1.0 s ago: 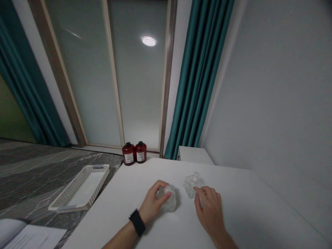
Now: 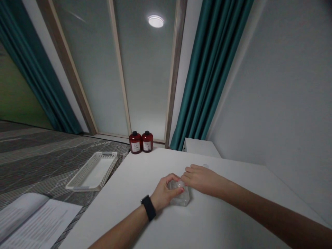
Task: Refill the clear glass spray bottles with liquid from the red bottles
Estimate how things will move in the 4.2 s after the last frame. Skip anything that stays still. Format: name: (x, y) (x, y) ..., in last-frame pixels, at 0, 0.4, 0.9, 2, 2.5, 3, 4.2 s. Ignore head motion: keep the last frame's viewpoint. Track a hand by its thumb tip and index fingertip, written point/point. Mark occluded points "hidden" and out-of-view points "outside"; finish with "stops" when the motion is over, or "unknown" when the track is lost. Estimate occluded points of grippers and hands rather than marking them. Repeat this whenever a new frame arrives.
clear square glass bottle: (179, 194) (181, 193) (181, 194) (182, 200) (185, 200) (187, 198) (187, 203)
white spray pump with tube: (181, 183) (181, 182) hidden (181, 187) (186, 189) (188, 185) hidden
left hand: (186, 189)/(180, 185) (185, 189)/(180, 185) (187, 189)/(180, 184) (190, 200)/(186, 189) (191, 199)/(185, 191) (192, 198)/(185, 190) (192, 200)/(188, 192)
right hand: (185, 183)/(185, 182) (183, 175)/(186, 176) (177, 180)/(182, 181) (178, 188)/(183, 184) (192, 193)/(185, 190) (190, 179)/(189, 181) (189, 194)/(182, 194)

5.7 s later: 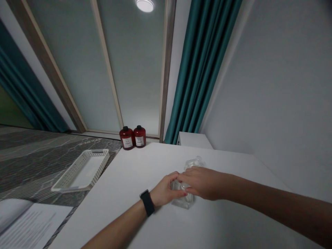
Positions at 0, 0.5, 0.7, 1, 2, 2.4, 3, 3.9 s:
left hand: (189, 195)/(186, 187) (189, 195)/(183, 187) (189, 195)/(183, 188) (190, 194)/(187, 186) (190, 198)/(187, 190) (192, 198)/(186, 189) (191, 200)/(186, 189) (179, 207)/(181, 184)
right hand: (188, 191)/(181, 186) (190, 190)/(183, 185) (191, 187)/(183, 188) (185, 191)/(181, 184) (188, 192)/(182, 193) (186, 194)/(182, 186) (188, 193)/(182, 191) (182, 195)/(179, 173)

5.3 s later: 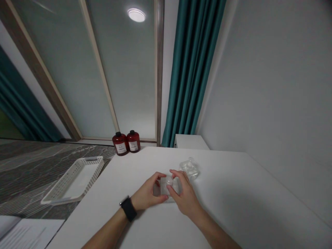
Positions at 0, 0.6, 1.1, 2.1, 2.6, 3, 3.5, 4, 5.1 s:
clear square glass bottle: (168, 188) (170, 190) (171, 190) (170, 190) (170, 189) (171, 190) (159, 184) (153, 181) (157, 182)
clear square glass bottle: (189, 169) (189, 169) (189, 169) (189, 169) (189, 169) (189, 169) (189, 169) (189, 169) (195, 162)
white spray pump with tube: (170, 181) (175, 179) (185, 174) (186, 175) (186, 175) (188, 175) (177, 181) (172, 178) (183, 170)
left hand: (166, 198)/(167, 179) (167, 199)/(168, 180) (167, 199)/(167, 180) (166, 199)/(167, 180) (167, 199)/(167, 180) (167, 200)/(167, 180) (155, 191)/(157, 176) (150, 188)/(151, 174) (154, 188)/(155, 174)
right hand: (172, 187)/(170, 173) (174, 181)/(172, 173) (183, 174)/(182, 167) (186, 172)/(185, 166) (186, 173)/(186, 167) (190, 172)/(190, 167) (175, 181)/(175, 182) (173, 184)/(170, 184) (184, 176)/(180, 170)

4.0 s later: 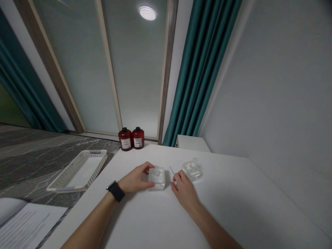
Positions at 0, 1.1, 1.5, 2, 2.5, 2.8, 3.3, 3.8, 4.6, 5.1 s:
clear square glass bottle: (157, 178) (161, 179) (163, 179) (166, 179) (165, 180) (165, 181) (166, 180) (166, 182) (163, 187) (163, 187)
clear square glass bottle: (192, 169) (198, 163) stops
white spray pump with tube: (174, 177) (185, 170) (183, 168) stops
red bottle with white label: (138, 138) (138, 138) (138, 138) (138, 138) (138, 138) (139, 140) (141, 141) (148, 169) stops
small black bottle cap: (138, 129) (138, 129) (138, 129) (138, 129) (138, 129) (140, 133) (143, 142) (147, 154) (146, 159) (150, 162)
left hand: (153, 184)/(155, 171) (157, 185)/(158, 171) (159, 186)/(160, 170) (161, 182)/(162, 170) (143, 148)/(145, 150) (137, 132)/(141, 132) (144, 134)/(144, 132) (146, 156)/(149, 148) (151, 174)/(145, 155) (151, 175)/(147, 157)
right hand: (175, 182)/(173, 182) (186, 176)/(182, 170) (186, 177)/(182, 165) (169, 189)/(169, 169) (170, 189)/(168, 171) (169, 189)/(168, 171) (169, 189)/(168, 170) (169, 189)/(169, 170) (171, 190)/(178, 166) (155, 161)/(150, 153)

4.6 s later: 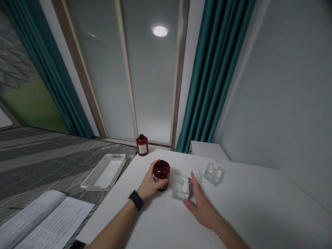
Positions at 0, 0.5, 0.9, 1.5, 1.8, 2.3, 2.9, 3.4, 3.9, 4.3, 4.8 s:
small black bottle cap: (162, 164) (165, 167) (165, 167) (165, 166) (169, 171) (167, 171) (166, 167) (171, 170) stops
left hand: (167, 179)/(161, 160) (167, 180)/(163, 163) (163, 178)/(159, 162) (162, 178)/(156, 162) (167, 184)/(163, 165) (166, 182)/(161, 164) (166, 181)/(162, 164) (168, 184)/(165, 167) stops
right hand: (187, 197)/(193, 173) (171, 166)/(166, 159) (161, 158)/(161, 151) (159, 164)/(157, 153) (162, 170)/(159, 153) (178, 172)/(169, 158) (172, 173)/(164, 160) (170, 170)/(165, 161) (174, 176)/(167, 164) (174, 176)/(166, 165) (173, 177)/(166, 169)

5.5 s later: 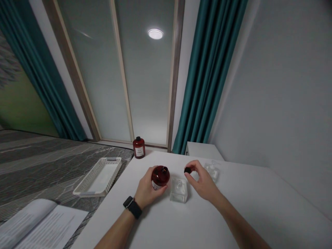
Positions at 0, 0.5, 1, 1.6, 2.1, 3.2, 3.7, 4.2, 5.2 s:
clear square glass bottle: (178, 190) (178, 190) (178, 190) (178, 190) (181, 191) (186, 193) (185, 192) (193, 193) (191, 193)
red bottle with white label: (160, 178) (159, 177) (160, 176) (158, 177) (160, 180) (164, 180) (160, 177) (166, 186) (171, 192)
small black bottle cap: (188, 170) (207, 191) (208, 192) (209, 194) (209, 194) (209, 194) (209, 194) (209, 194) hidden
left hand: (164, 184)/(161, 168) (164, 182)/(160, 167) (164, 182)/(160, 166) (163, 183)/(157, 165) (164, 184)/(157, 165) (169, 186)/(163, 167) (165, 185)/(159, 164) (167, 196)/(167, 173) (171, 204)/(174, 179)
right hand: (187, 174)/(186, 170) (208, 195)/(207, 193) (211, 193)/(206, 184) (184, 198)/(184, 174) (182, 198)/(180, 181) (182, 205)/(183, 181) (180, 202)/(184, 180) (187, 199)/(193, 176) (190, 206)/(194, 175)

